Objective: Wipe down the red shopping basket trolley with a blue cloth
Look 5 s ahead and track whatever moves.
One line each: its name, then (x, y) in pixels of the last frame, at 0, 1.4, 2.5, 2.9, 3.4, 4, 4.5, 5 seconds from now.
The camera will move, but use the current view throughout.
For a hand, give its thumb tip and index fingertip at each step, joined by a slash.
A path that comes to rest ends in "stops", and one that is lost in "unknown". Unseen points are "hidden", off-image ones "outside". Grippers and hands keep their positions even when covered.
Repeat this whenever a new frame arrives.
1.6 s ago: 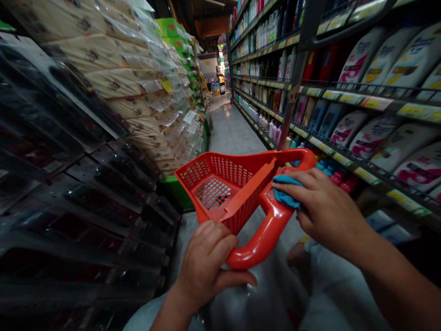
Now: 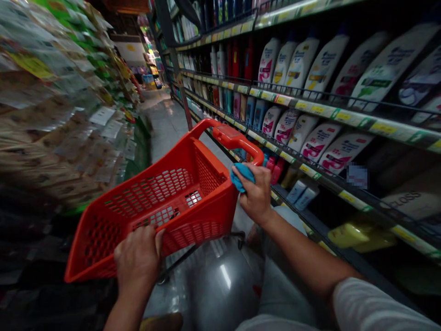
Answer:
red shopping basket trolley: (176, 204) (174, 194) (179, 189) (180, 189) (180, 188) (174, 187) (175, 188) (178, 183)
blue cloth: (242, 177) (205, 206) (226, 214) (235, 183) (230, 182) (201, 199) (208, 203) (216, 202)
left hand: (165, 230)/(159, 233) (170, 231)/(165, 232) (173, 229)/(165, 229) (170, 230)/(163, 230) (175, 225)/(167, 226) (174, 226)/(168, 214) (160, 236)/(161, 234) (159, 236)/(160, 233)
right hand: (239, 187)/(227, 173) (212, 207)/(205, 199) (228, 209)/(232, 195) (236, 185)/(238, 172) (227, 189)/(234, 172) (209, 209)/(205, 189) (207, 215)/(208, 194) (210, 214)/(219, 194)

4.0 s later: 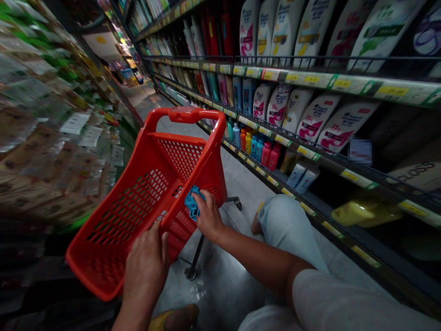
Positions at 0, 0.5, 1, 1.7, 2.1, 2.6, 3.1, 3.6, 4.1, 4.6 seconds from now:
red shopping basket trolley: (160, 195) (163, 195) (165, 188) (167, 184) (166, 183) (168, 183) (167, 188) (166, 185) (164, 186) (157, 186)
blue cloth: (194, 201) (202, 204) (212, 201) (182, 225) (175, 261) (191, 253) (202, 243) (217, 230) (224, 221) (213, 222)
left hand: (165, 238)/(159, 225) (152, 249)/(155, 246) (151, 250)/(154, 244) (156, 242)/(162, 242) (161, 238)/(164, 234) (176, 252)/(173, 232) (175, 253)/(170, 253) (164, 251)/(161, 256) (183, 241)/(182, 235) (193, 233)/(193, 236)
right hand: (204, 210)/(197, 190) (204, 216)/(201, 194) (207, 214)/(214, 192) (187, 235)/(186, 207) (184, 268)/(175, 238) (196, 264)/(195, 234) (204, 252)/(204, 224) (220, 234)/(221, 211) (225, 218)/(229, 200) (213, 223)/(221, 203)

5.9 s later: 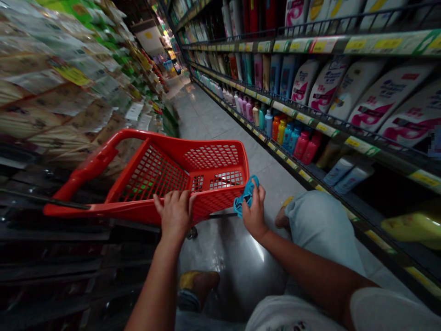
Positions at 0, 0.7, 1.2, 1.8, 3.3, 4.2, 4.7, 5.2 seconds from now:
red shopping basket trolley: (176, 180) (169, 189) (169, 191) (172, 186) (168, 191) (173, 188) (174, 185) (171, 196)
blue cloth: (246, 196) (241, 185) (202, 214) (231, 190) (237, 171) (210, 222) (192, 224) (215, 244)
left hand: (194, 197)/(191, 193) (180, 204)/(181, 206) (187, 201)/(187, 205) (191, 194)/(191, 198) (158, 212)/(154, 220) (163, 207)/(157, 216) (167, 214)/(172, 207) (223, 251)/(215, 232)
right hand: (245, 203)/(253, 183) (242, 191)/(250, 172) (212, 218)/(198, 205) (231, 198)/(231, 187) (234, 181)/(233, 166) (212, 221)/(216, 209) (186, 222)/(193, 205) (210, 238)/(209, 215)

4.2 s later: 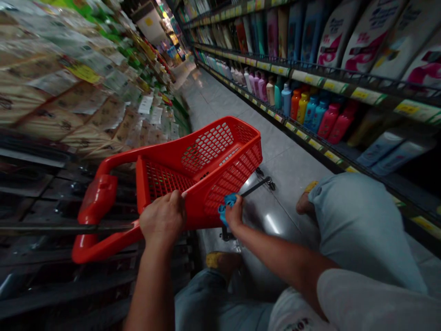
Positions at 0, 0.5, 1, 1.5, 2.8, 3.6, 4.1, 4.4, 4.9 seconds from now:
blue cloth: (228, 208) (212, 211) (237, 231) (242, 251) (236, 251) (226, 230) (234, 237) (231, 236) (227, 237)
left hand: (181, 196)/(177, 204) (185, 203)/(190, 196) (245, 238)/(234, 219) (228, 262)/(233, 225) unknown
right hand: (231, 207)/(233, 195) (206, 210)/(210, 193) (231, 226)/(228, 203) (235, 251)/(232, 236) (231, 244)/(231, 243) (230, 245)/(223, 214) (229, 245)/(220, 212) (231, 249)/(216, 218) (227, 243)/(215, 221)

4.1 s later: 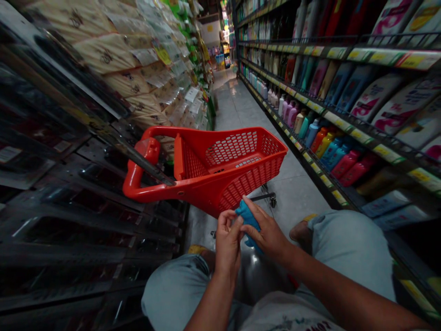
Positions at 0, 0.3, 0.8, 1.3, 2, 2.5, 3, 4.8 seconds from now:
blue cloth: (248, 221) (245, 220) (241, 220) (244, 168) (232, 167) (236, 166) (222, 180) (243, 193)
left hand: (243, 216)/(237, 214) (248, 220)/(244, 220) (236, 214)/(238, 214) (126, 179)/(138, 183) (151, 186)/(156, 194) (156, 190)/(162, 199) (159, 193)/(166, 199) unknown
right hand: (242, 226)/(243, 197) (240, 232)/(238, 201) (238, 225)/(233, 204) (238, 170)/(242, 159) (232, 173)/(229, 161) (231, 174)/(229, 164) (226, 181)/(226, 167) (237, 186)/(242, 178)

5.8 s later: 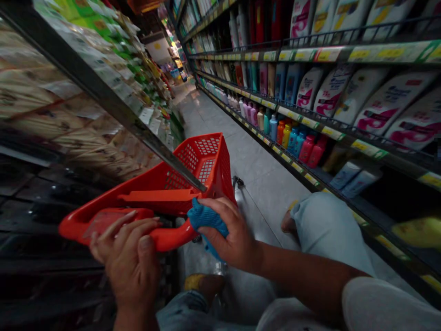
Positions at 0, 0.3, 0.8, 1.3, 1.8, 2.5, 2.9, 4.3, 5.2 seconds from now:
red shopping basket trolley: (181, 188) (173, 188) (171, 188) (179, 188) (172, 192) (177, 189) (182, 187) (197, 193) (203, 179)
blue cloth: (207, 223) (213, 231) (215, 217) (236, 188) (226, 179) (215, 183) (225, 193) (269, 187) (245, 196)
left hand: (145, 234)/(159, 227) (146, 238)/(163, 228) (190, 239)/(195, 211) (137, 240)/(133, 215) (152, 250)/(139, 235) (173, 254)/(159, 237) (179, 253)/(168, 234) (236, 268)/(213, 228) (209, 207)/(200, 194)
right hand: (204, 220)/(201, 197) (207, 223)/(204, 199) (218, 228)/(207, 201) (233, 202)/(225, 187) (226, 189)/(223, 178) (219, 192)/(213, 177) (227, 201)/(217, 182) (266, 199)/(259, 181) (255, 199)/(245, 188)

